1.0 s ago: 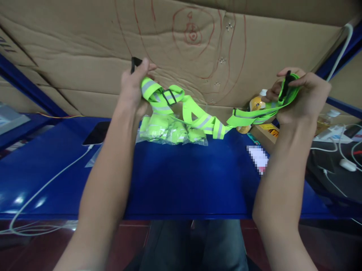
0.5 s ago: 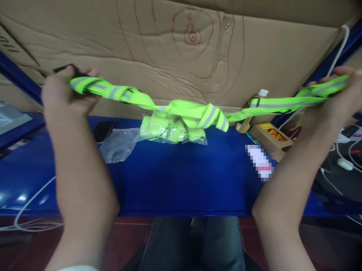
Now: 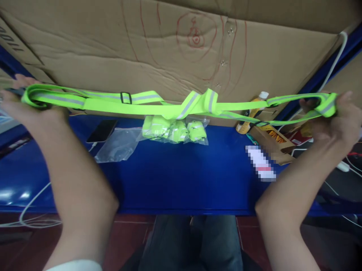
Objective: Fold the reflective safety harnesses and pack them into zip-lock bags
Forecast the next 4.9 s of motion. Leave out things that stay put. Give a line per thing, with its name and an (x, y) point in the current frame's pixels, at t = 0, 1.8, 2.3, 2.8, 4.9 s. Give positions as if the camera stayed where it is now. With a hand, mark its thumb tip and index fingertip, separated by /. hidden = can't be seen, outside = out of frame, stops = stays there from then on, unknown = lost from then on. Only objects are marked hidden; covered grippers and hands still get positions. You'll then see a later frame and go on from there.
neon green reflective safety harness: (187, 108) (187, 140) (187, 142) (186, 144) (194, 133)
left hand: (10, 91)/(35, 63) (28, 59)/(42, 71) unknown

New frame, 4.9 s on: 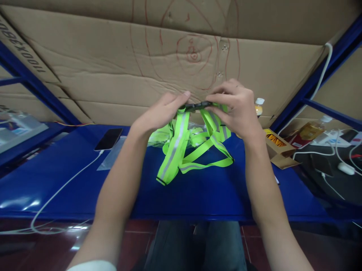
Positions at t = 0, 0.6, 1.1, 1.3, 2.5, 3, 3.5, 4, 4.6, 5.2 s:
neon green reflective safety harness: (193, 139) (188, 139) (191, 136) (188, 132) (194, 137) (194, 128) (191, 133) (200, 144) (195, 136) (198, 129)
left hand: (193, 93)/(192, 115) (195, 118)/(195, 115) (196, 95)/(189, 115) (192, 109)/(191, 97) (207, 122)/(199, 119) (197, 111)/(192, 108) (196, 124)/(195, 109) (195, 141)/(198, 129) (196, 115)/(192, 107) (199, 96)/(197, 104)
right hand: (207, 105)/(200, 104) (201, 121)/(200, 109) (205, 110)/(206, 116) (195, 116)/(190, 107) (205, 130)/(214, 128) (199, 116)/(195, 108) (198, 119)/(195, 110) (193, 124)/(218, 126) (208, 103)/(209, 114) (203, 111)/(201, 106)

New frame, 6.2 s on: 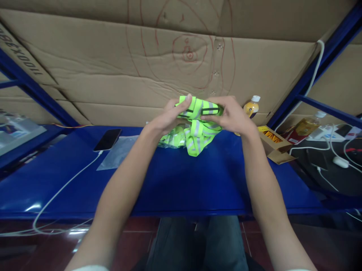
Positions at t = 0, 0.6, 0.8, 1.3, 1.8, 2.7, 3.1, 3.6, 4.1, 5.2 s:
neon green reflective safety harness: (199, 120) (192, 150) (194, 152) (191, 155) (196, 151) (194, 150) (200, 146) (195, 150) (196, 155) (196, 151)
left hand: (195, 96)/(197, 110) (191, 154)/(192, 145) (196, 158)/(198, 146) (195, 144)/(195, 148) (197, 160)/(199, 144) (193, 139)/(194, 140) (204, 155)/(199, 139) (201, 146)/(197, 143) (200, 146)/(203, 146) (181, 130)/(192, 137)
right hand: (195, 120)/(206, 118) (196, 158)/(190, 136) (199, 160)/(198, 143) (203, 152)/(191, 147) (195, 165)/(196, 150) (205, 156)/(192, 145) (199, 146)/(200, 136) (192, 154)/(197, 141) (201, 143)/(198, 140) (189, 153)/(196, 143)

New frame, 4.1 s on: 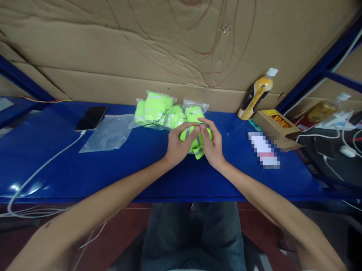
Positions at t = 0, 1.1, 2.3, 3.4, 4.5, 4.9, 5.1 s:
neon green reflective safety harness: (196, 139) (195, 134) (209, 126) (205, 135) (209, 141) (216, 136) (207, 147)
clear zip-lock bag: (109, 133) (109, 133) (177, 122) (182, 156) (188, 166) (156, 106) (183, 118)
left hand: (201, 127)/(204, 128) (178, 106)/(191, 117) (194, 131)/(198, 115) (191, 140)/(191, 137) (197, 152)/(190, 154) (182, 117)/(172, 131) (193, 137)/(184, 143)
right hand: (202, 124)/(198, 121) (187, 136)/(196, 125) (210, 125)/(209, 115) (206, 138)/(204, 123) (211, 145)/(206, 128) (224, 141)/(214, 119) (213, 153)/(203, 128)

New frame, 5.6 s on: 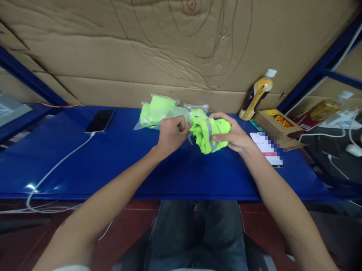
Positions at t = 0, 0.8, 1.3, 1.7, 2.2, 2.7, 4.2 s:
neon green reflective safety harness: (210, 135) (207, 134) (209, 130) (211, 127) (207, 133) (205, 133) (209, 131)
clear zip-lock bag: (173, 119) (177, 118) (163, 126) (174, 126) (175, 122) (171, 114) (171, 125)
left hand: (188, 127)/(180, 134) (188, 126)/(178, 132) (192, 132)/(182, 138) (195, 143)/(185, 147) (190, 130)/(181, 135) (195, 133)/(186, 139) (195, 149)/(198, 120)
right hand: (209, 140)/(210, 120) (205, 141)/(208, 123) (204, 134)/(209, 122) (205, 131)/(209, 121) (205, 139)/(208, 124) (200, 136)/(205, 125) (203, 135)/(209, 122)

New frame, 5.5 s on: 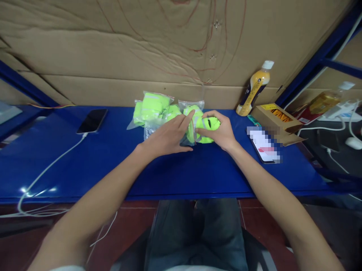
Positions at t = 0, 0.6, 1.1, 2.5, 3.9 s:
neon green reflective safety harness: (204, 129) (200, 129) (197, 132) (193, 133) (186, 121)
clear zip-lock bag: (165, 130) (164, 128) (169, 126) (169, 127) (184, 121)
left hand: (192, 149)/(196, 110) (192, 144)/(190, 110) (192, 142)/(194, 124) (189, 143)/(196, 118) (196, 133)/(181, 117)
right hand: (196, 131)/(203, 121) (196, 134)/(199, 122) (192, 138)/(194, 126) (189, 137)/(189, 128) (197, 119)/(195, 117)

